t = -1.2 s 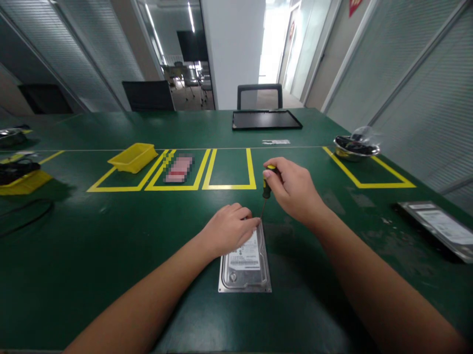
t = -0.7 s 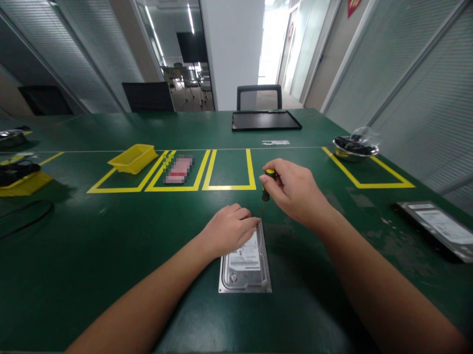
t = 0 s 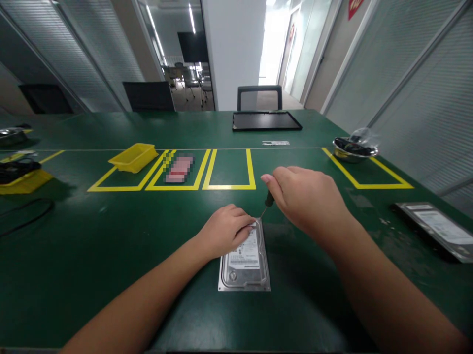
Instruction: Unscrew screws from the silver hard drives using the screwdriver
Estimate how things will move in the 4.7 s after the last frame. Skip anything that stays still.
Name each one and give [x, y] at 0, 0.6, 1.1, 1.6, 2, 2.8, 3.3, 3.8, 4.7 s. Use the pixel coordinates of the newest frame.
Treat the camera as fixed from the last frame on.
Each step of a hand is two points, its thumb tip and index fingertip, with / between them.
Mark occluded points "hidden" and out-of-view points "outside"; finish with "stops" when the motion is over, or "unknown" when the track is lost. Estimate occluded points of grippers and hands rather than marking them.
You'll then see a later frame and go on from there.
left hand: [251, 228]/[256, 223] [251, 229]/[255, 224] [254, 234]/[255, 228] [252, 237]/[256, 228] [253, 238]/[257, 226] [251, 240]/[255, 224] [252, 241]/[255, 225] [254, 244]/[258, 232] [247, 242]/[257, 232]
right hand: [267, 178]/[280, 187] [261, 187]/[266, 196] [267, 192]/[261, 190] [275, 194]/[268, 195] [278, 191]/[270, 188] [278, 192]/[261, 197] [274, 193]/[260, 187] [272, 192]/[260, 183] [272, 193]/[261, 191]

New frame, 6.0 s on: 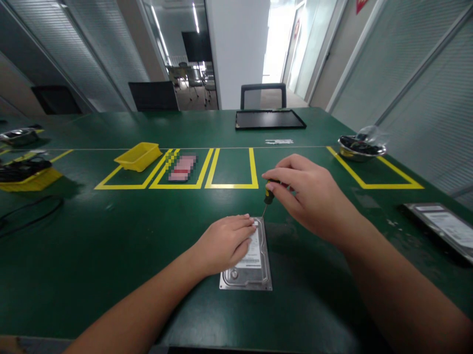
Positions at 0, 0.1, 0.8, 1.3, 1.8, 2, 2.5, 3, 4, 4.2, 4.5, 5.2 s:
right hand: [273, 183]/[264, 178] [273, 182]/[264, 180] [272, 184]/[262, 179] [276, 182]/[266, 179] [278, 182]/[264, 176] [280, 184]/[263, 176] [275, 183]/[267, 180] [271, 183]/[271, 183] [280, 181]/[269, 182] [275, 181]/[270, 183] [282, 180]/[268, 178] [277, 182]/[271, 181]

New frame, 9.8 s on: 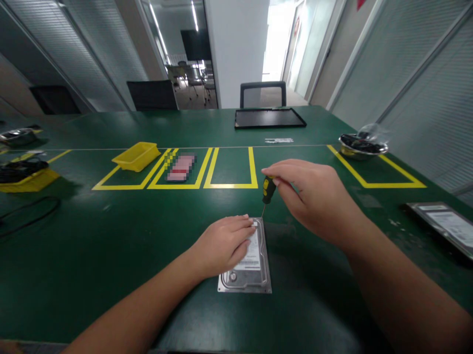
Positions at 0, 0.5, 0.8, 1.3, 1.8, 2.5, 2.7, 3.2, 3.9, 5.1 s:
black and yellow screwdriver: [268, 194] [268, 194] [268, 195] [267, 195] [268, 197] [272, 195] [272, 196] [276, 194] [278, 175] [278, 169]
silver hard drive with white label: [245, 256] [245, 255] [245, 255] [245, 255] [245, 255] [244, 255] [244, 255] [244, 255] [244, 254] [248, 242]
left hand: [247, 242]/[258, 232] [248, 242]/[258, 232] [248, 242]/[258, 231] [248, 242]/[258, 232] [248, 242]/[258, 232] [247, 242]/[258, 231] [248, 242]/[258, 232] [247, 242]/[258, 232] [258, 306]/[267, 254] [250, 286]/[268, 242]
right hand: [279, 179]/[263, 174] [277, 181]/[261, 178] [278, 182]/[263, 181] [276, 182]/[265, 185] [269, 184]/[273, 186] [268, 179]/[288, 181] [265, 180]/[288, 182] [272, 174]/[293, 180] [280, 172]/[292, 166] [286, 182]/[292, 172]

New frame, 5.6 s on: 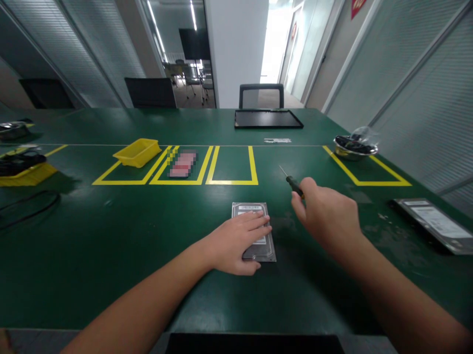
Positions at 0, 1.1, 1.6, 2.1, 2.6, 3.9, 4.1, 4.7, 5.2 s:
black and yellow screwdriver: [294, 185] [293, 195] stops
left hand: [257, 268]/[274, 230] [249, 217]/[248, 195] [233, 204]/[232, 203] [238, 204]/[234, 208] stops
right hand: [299, 194]/[305, 195] [292, 203]/[295, 197] [293, 201]/[300, 200] [294, 201]/[300, 197] [305, 197]/[309, 198] [397, 220]/[392, 224] [397, 223]/[392, 230] unknown

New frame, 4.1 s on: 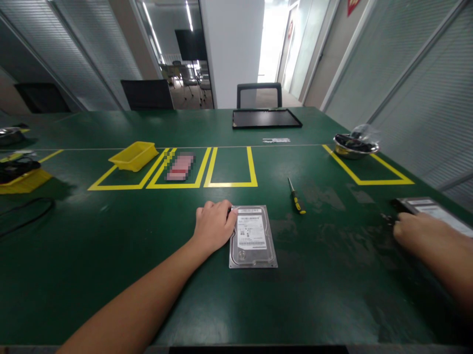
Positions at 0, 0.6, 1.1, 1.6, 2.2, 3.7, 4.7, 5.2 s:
left hand: [235, 209]/[231, 214] [236, 209]/[232, 214] [235, 209]/[232, 214] [234, 210]/[231, 215] [233, 210]/[229, 214] [246, 227]/[250, 222] [248, 234]/[252, 233] [250, 234]/[256, 231]

